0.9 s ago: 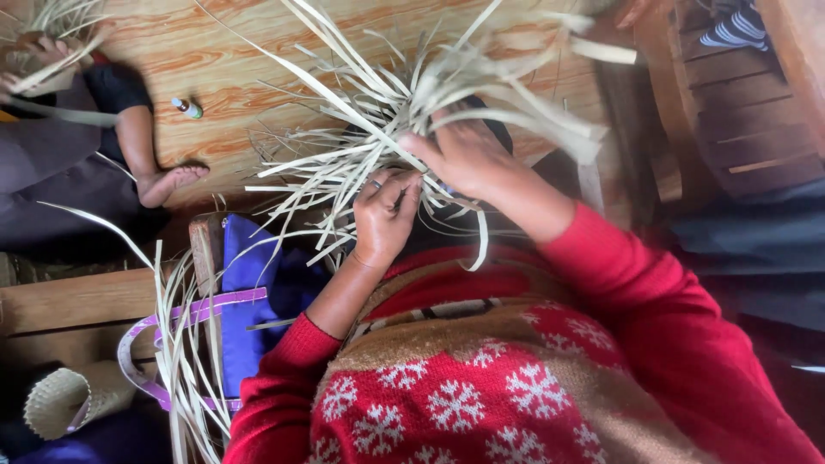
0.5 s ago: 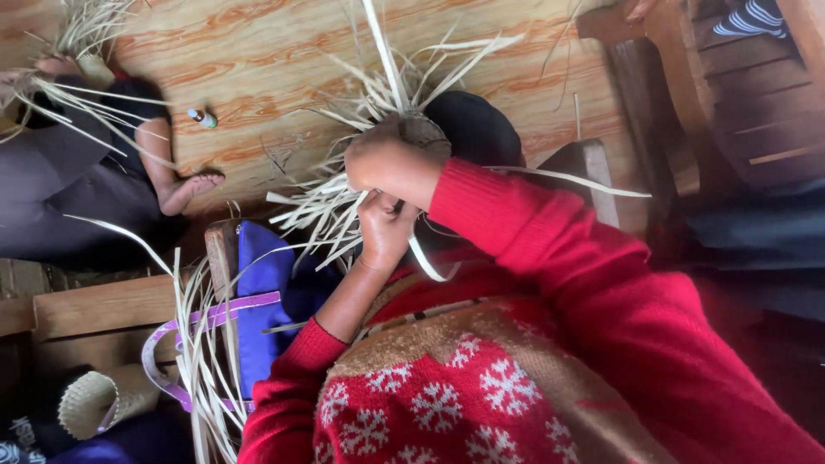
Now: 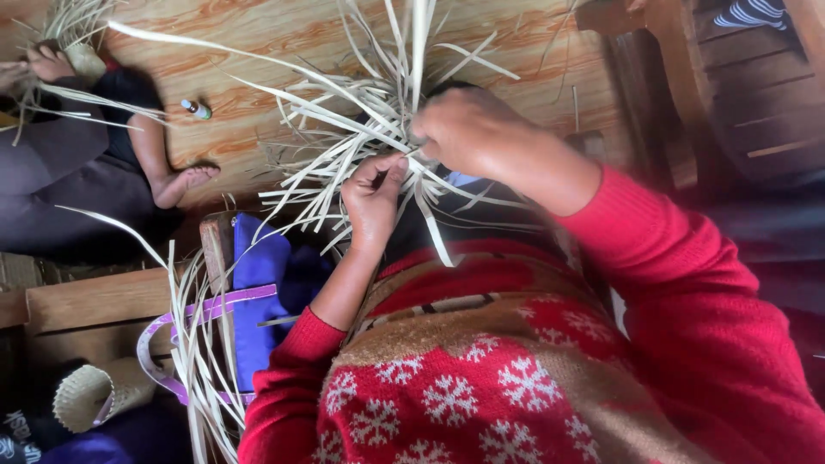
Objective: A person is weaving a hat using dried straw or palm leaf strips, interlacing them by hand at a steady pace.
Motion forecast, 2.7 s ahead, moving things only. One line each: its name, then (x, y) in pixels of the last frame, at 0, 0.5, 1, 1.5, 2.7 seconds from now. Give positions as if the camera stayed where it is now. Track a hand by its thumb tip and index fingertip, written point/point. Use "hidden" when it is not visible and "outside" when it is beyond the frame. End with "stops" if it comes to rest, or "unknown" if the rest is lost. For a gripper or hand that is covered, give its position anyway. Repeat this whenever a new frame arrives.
left hand: (403, 163)/(403, 154) (395, 163)/(396, 159) (395, 166)/(393, 164) (398, 158)/(394, 152) (399, 144)/(394, 161)
right hand: (422, 144)/(434, 153) (428, 97)/(435, 71) (365, 122)/(359, 125) (465, 203)/(473, 205) (403, 132)/(408, 137)

